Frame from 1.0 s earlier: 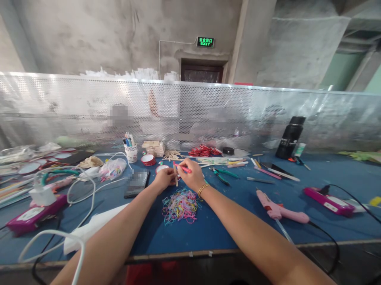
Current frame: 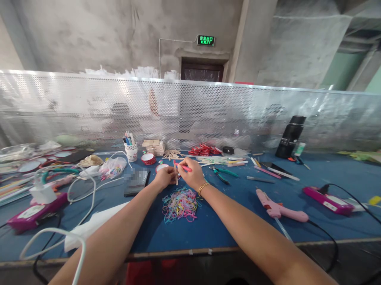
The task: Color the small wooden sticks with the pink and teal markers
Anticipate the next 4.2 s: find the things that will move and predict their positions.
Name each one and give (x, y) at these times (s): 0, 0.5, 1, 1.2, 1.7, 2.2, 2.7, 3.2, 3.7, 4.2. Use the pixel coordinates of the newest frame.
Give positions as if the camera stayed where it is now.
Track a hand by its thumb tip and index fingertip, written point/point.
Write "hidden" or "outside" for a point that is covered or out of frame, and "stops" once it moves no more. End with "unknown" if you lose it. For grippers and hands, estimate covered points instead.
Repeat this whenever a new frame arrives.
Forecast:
right hand: (180, 165)/(182, 168) (182, 161)/(181, 159) (181, 162)/(178, 159) (180, 162)/(178, 159) (181, 162)/(178, 159) (180, 163)/(177, 159) (180, 162)/(177, 158) (179, 163)/(176, 159) (184, 159)/(179, 156) (185, 162)/(185, 166)

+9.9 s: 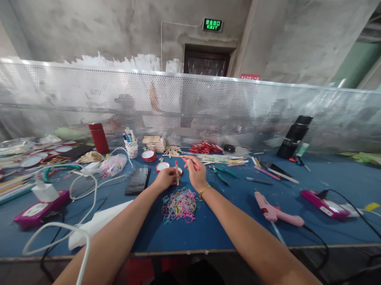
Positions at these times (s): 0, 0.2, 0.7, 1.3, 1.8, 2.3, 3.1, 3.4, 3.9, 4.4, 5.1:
pink marker: (194, 165) (192, 168) (188, 169) stops
right hand: (189, 160)/(184, 160) (185, 164)/(185, 166) (182, 166)/(182, 169) stops

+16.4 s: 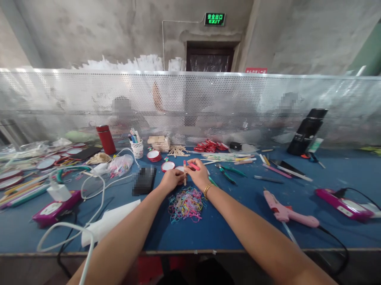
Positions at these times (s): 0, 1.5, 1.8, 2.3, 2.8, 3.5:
left hand: (190, 176)/(187, 178) (156, 172)/(145, 166) (157, 172)/(143, 163) (148, 173)/(140, 165) (155, 173)/(146, 166) (170, 171)/(160, 158)

